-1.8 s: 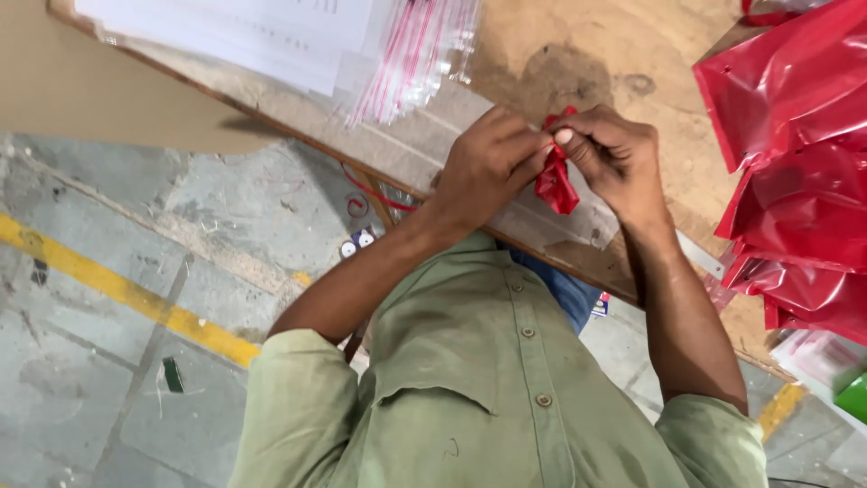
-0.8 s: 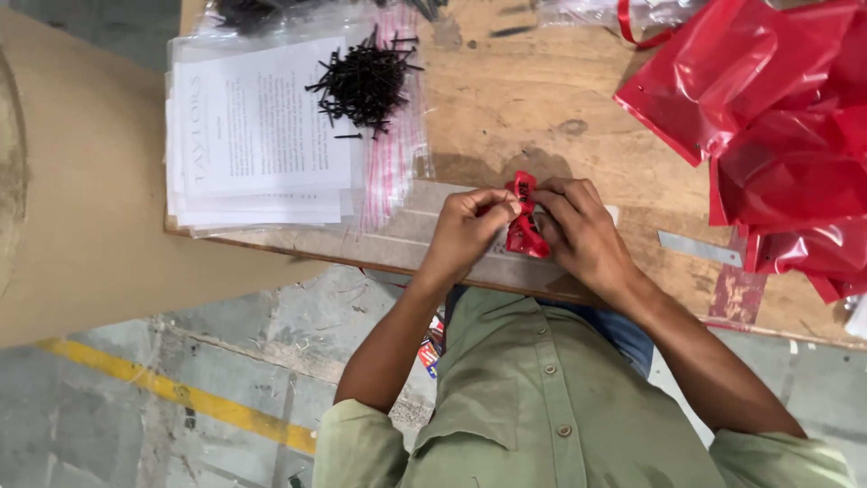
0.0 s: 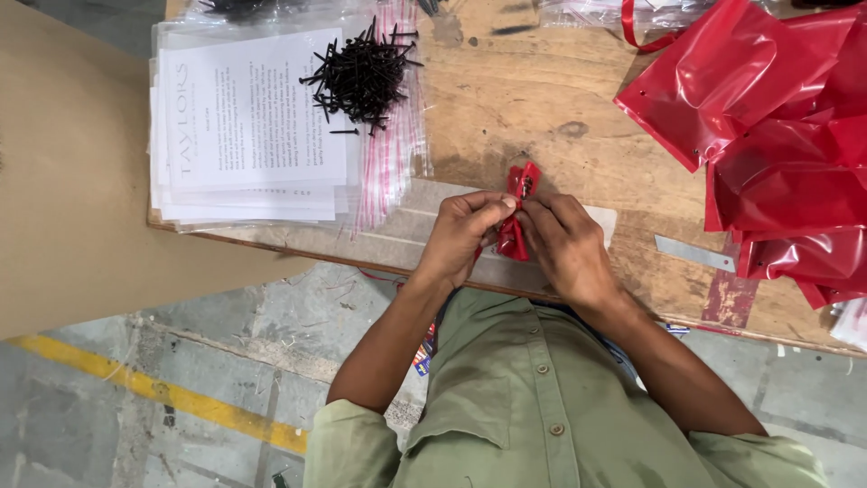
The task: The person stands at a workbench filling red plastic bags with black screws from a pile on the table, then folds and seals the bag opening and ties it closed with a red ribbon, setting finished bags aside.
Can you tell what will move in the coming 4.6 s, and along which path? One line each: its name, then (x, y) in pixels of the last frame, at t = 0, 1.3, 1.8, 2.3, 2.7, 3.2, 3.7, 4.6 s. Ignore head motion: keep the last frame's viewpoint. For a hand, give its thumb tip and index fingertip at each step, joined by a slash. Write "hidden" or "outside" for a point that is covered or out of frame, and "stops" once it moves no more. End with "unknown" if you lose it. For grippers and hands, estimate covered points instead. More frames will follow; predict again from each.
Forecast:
small folded red plastic bag: (516, 213) (523, 218) (526, 207) (520, 206) (522, 214) (529, 210) (510, 203) (524, 247)
length of red ribbon: hidden hidden (505, 212) (521, 206) (523, 209) (525, 211) (508, 205) (497, 232)
left hand: (508, 206)/(517, 205) (505, 201)/(501, 198) (519, 219)/(510, 201) (511, 206)/(511, 200) (509, 206)/(507, 199) (509, 213)/(507, 206) (494, 195)/(500, 208) (522, 235)/(523, 213)
right hand: (524, 225)/(523, 205) (553, 228)/(552, 218) (566, 206)/(552, 201) (537, 204)/(535, 195) (536, 199)/(534, 201) (554, 192)/(561, 201) (545, 206)/(538, 203) (529, 227)/(509, 211)

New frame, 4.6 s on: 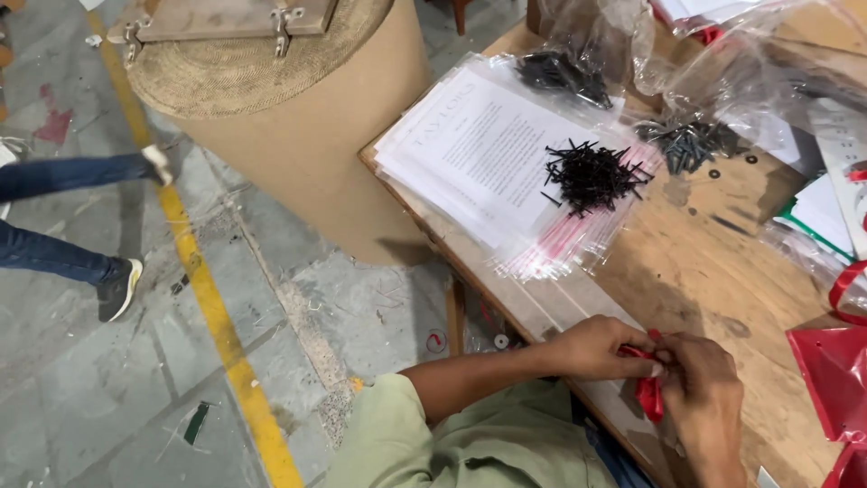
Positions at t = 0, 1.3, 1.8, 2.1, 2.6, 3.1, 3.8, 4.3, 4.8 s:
small folded red plastic bag: (650, 382) (676, 345) (677, 347) (678, 346) (673, 340) (674, 338) (668, 335) (675, 317) (758, 231)
length of red ribbon: (634, 352) (682, 339) (681, 340) (681, 338) (672, 342) (673, 342) (670, 337) (676, 333) (683, 291)
long red supply ribbon: hidden (537, 318) (547, 322) (554, 322) (536, 316) (522, 311) (512, 311) (515, 307) (532, 315)
left hand: (656, 371)/(663, 356) (672, 346)/(686, 334) (675, 349)/(697, 336) (687, 347)/(698, 337) (666, 333)/(670, 343) (667, 337)/(669, 343) (654, 328)/(658, 332) (660, 328)/(664, 332) (606, 344)/(608, 331)
right hand: (670, 369)/(665, 344) (698, 347)/(693, 338) (687, 337)/(684, 335) (680, 335)/(679, 335) (679, 361)/(696, 346) (684, 358)/(694, 345) (691, 355)/(702, 351) (674, 343)/(695, 322) (777, 247)/(785, 230)

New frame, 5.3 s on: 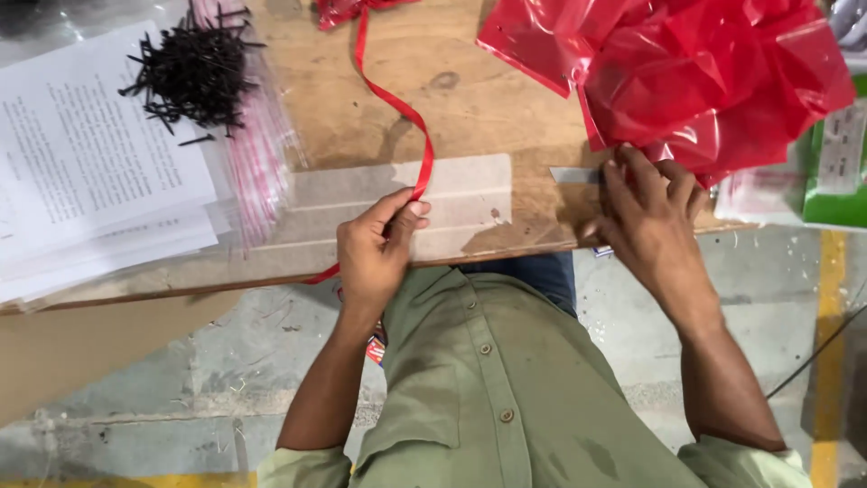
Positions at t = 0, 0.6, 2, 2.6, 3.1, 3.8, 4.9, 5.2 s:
length of red ribbon: (404, 108) (388, 142) (419, 168) (415, 151) (416, 165) (418, 165) (408, 152) (380, 166)
long red supply ribbon: (325, 274) (309, 271) (337, 271) (338, 272) (341, 282) (336, 277) (331, 285) (324, 288)
metal cutter blade: (580, 175) hidden hidden hidden (447, 246) hidden (496, 228) (491, 262)
left hand: (417, 208)/(417, 192) (403, 272)/(401, 257) (447, 310)/(432, 248) (457, 280)/(444, 263) (452, 262)/(437, 257) (437, 250)/(437, 249) (444, 253)/(441, 215) (447, 285)/(431, 198)
right hand: (593, 218)/(606, 167) (573, 244)/(567, 228) (466, 290)/(456, 309) (469, 273)/(455, 300) (474, 254)/(484, 270) (476, 262)/(484, 284) (521, 234)/(525, 258) (511, 247)/(510, 267)

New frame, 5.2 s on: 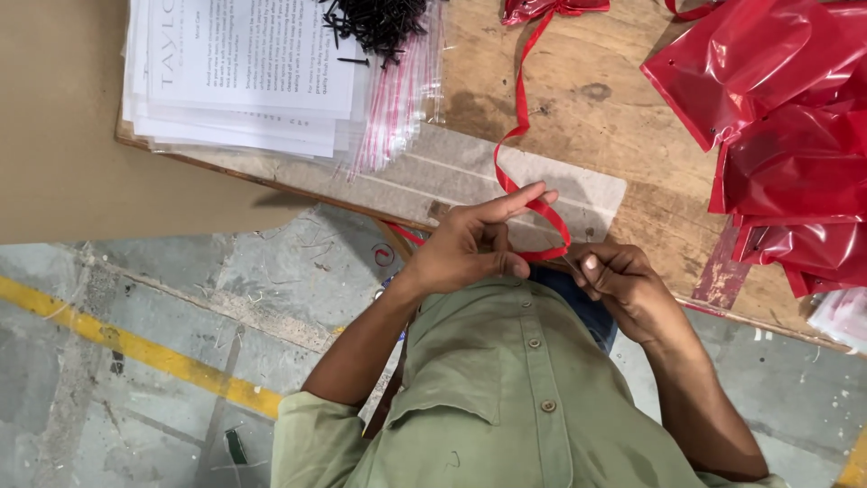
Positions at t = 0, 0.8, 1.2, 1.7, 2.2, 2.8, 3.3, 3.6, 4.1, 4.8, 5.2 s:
small folded red plastic bag: (553, 8) (553, 8) (553, 8) (553, 8) (511, 1) outside outside hidden hidden hidden hidden
length of red ribbon: (512, 136) (536, 147) (535, 146) (539, 129) (515, 139) (620, 37) outside (636, 8) stops
long red supply ribbon: (406, 235) (408, 237) (410, 237) (493, 240) (485, 251) (525, 245) (510, 236) (496, 178) (362, 252) hidden hidden
metal cutter blade: (572, 264) hidden hidden (603, 179) (585, 199) stops
left hand: (524, 271)/(537, 184) (527, 251)/(527, 248) (522, 244)/(521, 240) (484, 251)/(486, 163) (470, 262)/(466, 198) (514, 253)/(512, 197) (497, 251)/(494, 209) (471, 193)/(475, 177) (435, 281)/(433, 278) (414, 293)/(421, 282) (569, 77)/(611, 25)
right hand: (590, 258)/(578, 277) (568, 258)/(555, 272) (563, 268)/(535, 274) (619, 194)/(621, 187) (543, 10)/outside outside outside (565, 69)/(580, 16) (547, 194)/(544, 167) (629, 223)/(635, 202) (435, 290)/(410, 245)

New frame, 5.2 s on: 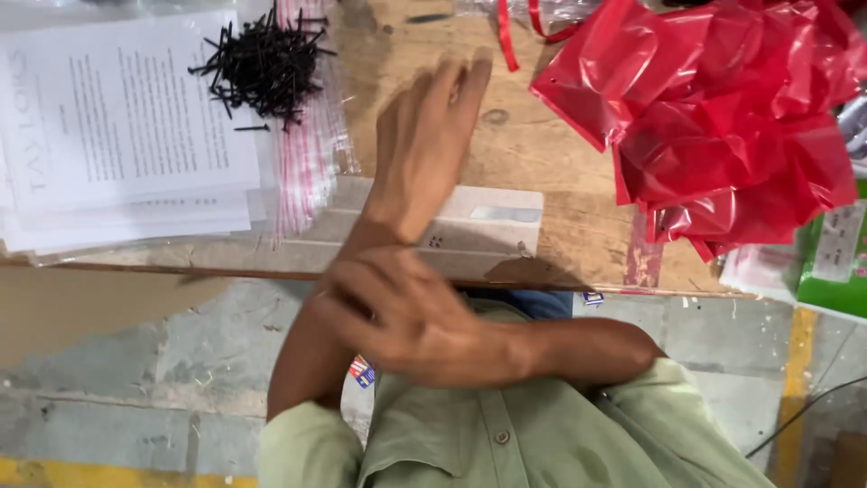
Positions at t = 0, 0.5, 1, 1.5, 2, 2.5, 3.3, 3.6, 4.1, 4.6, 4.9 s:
metal cutter blade: (505, 214) (505, 214) (505, 214) (561, 253) (659, 263) (645, 269) stops
handful of black screws: hidden hidden hidden hidden hidden hidden (318, 97) (353, 119) (374, 119) (369, 132) (390, 137)
left hand: (455, 107)/(479, 58) outside outside (412, 144)/(416, 118) (436, 210)/(433, 195) (425, 214)/(423, 198) (413, 215)/(409, 200) (403, 210)/(397, 193) (381, 163)/(330, 119) (388, 156)/(308, 106) (387, 159)/(306, 104)
right hand: (363, 336)/(326, 298) (356, 303)/(339, 276) (400, 356)/(365, 331) (563, 314)/(584, 250) (646, 291)/(674, 249) (660, 63)/(671, 40) (325, 110)/(299, 92) (367, 119)/(357, 110) (391, 125)/(356, 92) (386, 144)/(351, 126) (366, 147)/(327, 107)

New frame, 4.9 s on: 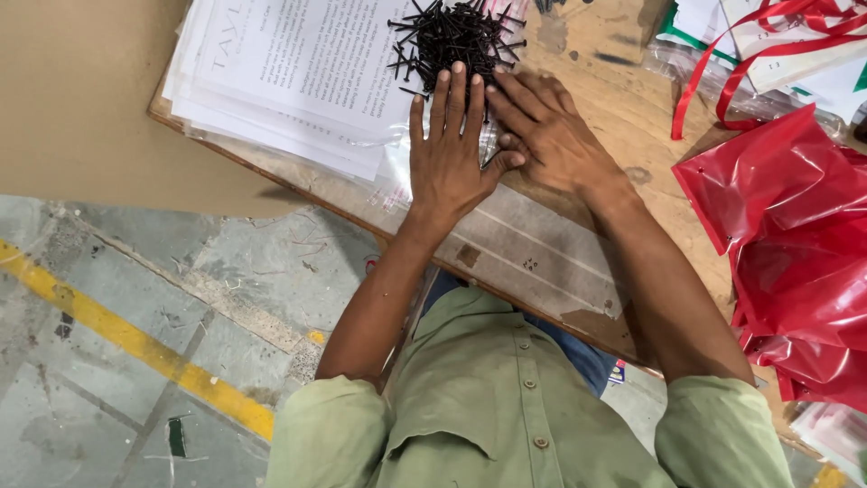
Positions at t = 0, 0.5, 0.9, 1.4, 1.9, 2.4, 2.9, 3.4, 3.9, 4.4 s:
handful of black screws: (532, 140) (567, 164) (580, 187) (573, 184) (568, 179) (552, 144) stops
black screw: hidden hidden (621, 235) (653, 242) (670, 245) hidden hidden hidden hidden (652, 241)
black screw: hidden hidden hidden hidden (596, 238) hidden hidden hidden hidden (614, 259)
left hand: (526, 158)/(476, 75) (531, 159)/(507, 90) (579, 256)/(587, 194) (572, 232)/(578, 220) (592, 236)/(593, 224) (601, 246)/(612, 230) (623, 230)/(626, 210) (620, 217)/(624, 209) (617, 215)/(631, 202) (596, 261)/(622, 242)
right hand: (507, 138)/(496, 87) (577, 211)/(562, 176) (604, 252)/(611, 218) (631, 257)/(637, 250) (644, 251)/(649, 251) (647, 259)/(643, 245) (580, 260)/(574, 250) (422, 342)/(384, 302) outside (605, 323)/(604, 301)

